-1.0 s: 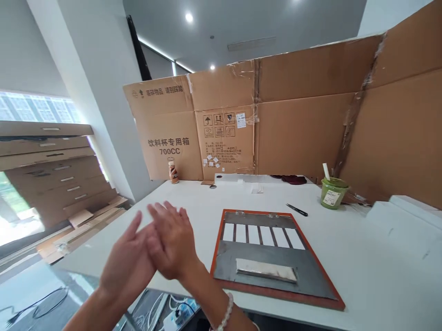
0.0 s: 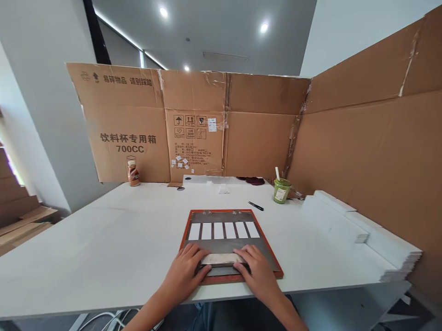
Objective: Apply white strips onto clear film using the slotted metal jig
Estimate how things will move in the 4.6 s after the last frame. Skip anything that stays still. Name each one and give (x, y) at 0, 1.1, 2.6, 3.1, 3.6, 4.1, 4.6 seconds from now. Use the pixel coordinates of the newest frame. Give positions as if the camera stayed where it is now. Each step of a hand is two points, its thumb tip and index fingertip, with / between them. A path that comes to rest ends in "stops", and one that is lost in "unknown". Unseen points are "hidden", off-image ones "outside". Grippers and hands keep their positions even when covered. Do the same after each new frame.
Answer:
slotted metal jig lid: (223, 241) (213, 188) (222, 182) stops
white rectangular strip: (194, 231) (194, 231) (196, 244) (194, 241) (194, 243) stops
left hand: (211, 266)/(213, 256) (191, 181)/(195, 178) (185, 257)/(195, 245) (181, 255)/(194, 241) (165, 275)/(192, 250) (168, 271)/(194, 246) (181, 256)/(193, 249)
right hand: (237, 261)/(233, 252) (233, 183)/(232, 185) (193, 265)/(192, 277) (196, 239)/(198, 244) (197, 238)/(198, 244) (198, 238)/(197, 244) (198, 235)/(198, 239)

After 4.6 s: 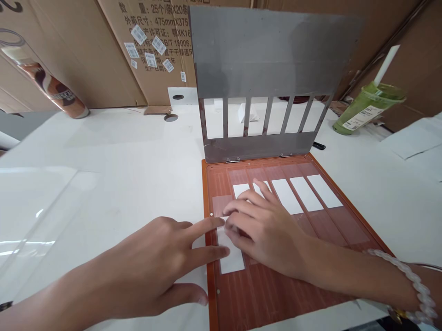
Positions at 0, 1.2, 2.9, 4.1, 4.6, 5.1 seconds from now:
left hand: (210, 291)/(228, 255) (207, 301)/(224, 255) (205, 316)/(229, 275) (233, 213)/(237, 206) (229, 244)/(250, 219) unknown
right hand: (230, 222)/(229, 226) (244, 236)/(244, 254) (250, 301)/(228, 236) (246, 197)/(252, 202) (242, 197)/(247, 198) (241, 197)/(248, 198)

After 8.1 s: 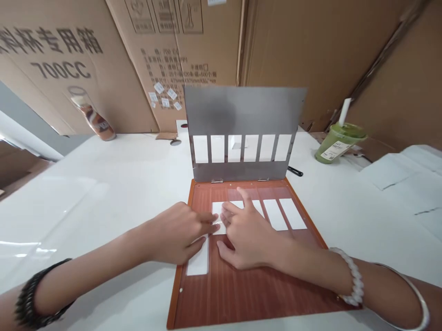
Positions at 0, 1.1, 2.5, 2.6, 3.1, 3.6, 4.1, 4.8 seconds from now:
left hand: (201, 235)/(212, 235) (173, 210)/(162, 208) (236, 239)/(239, 222) (243, 248)/(244, 224) (233, 242)/(237, 217) (231, 239)/(232, 221) (219, 268)/(242, 227) (226, 257)/(246, 219)
right hand: (220, 242)/(235, 245) (326, 209)/(334, 210) (302, 251)/(284, 233) (279, 298)/(261, 263) (256, 276)/(250, 256) (239, 214)/(245, 221) (239, 208)/(244, 215) (241, 207)/(245, 216)

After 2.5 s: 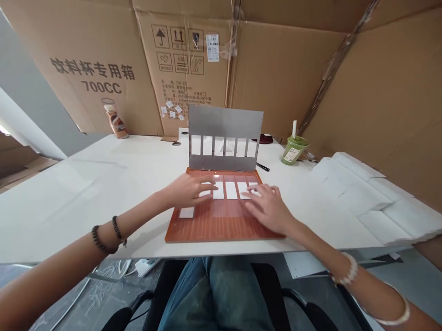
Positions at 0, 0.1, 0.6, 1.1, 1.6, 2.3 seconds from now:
left hand: (210, 193)/(215, 188) (214, 199)/(218, 190) (209, 200)/(215, 190) (208, 197)/(211, 192) (198, 214)/(217, 194) (204, 205)/(220, 187)
right hand: (249, 201)/(243, 195) (230, 218)/(224, 207) (220, 213)/(219, 208) (216, 186)/(219, 189) stops

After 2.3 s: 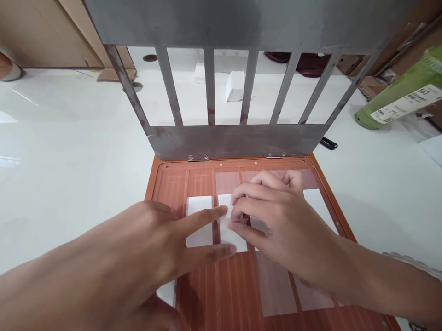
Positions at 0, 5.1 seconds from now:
right hand: (235, 213)/(242, 230) (259, 220)/(257, 241)

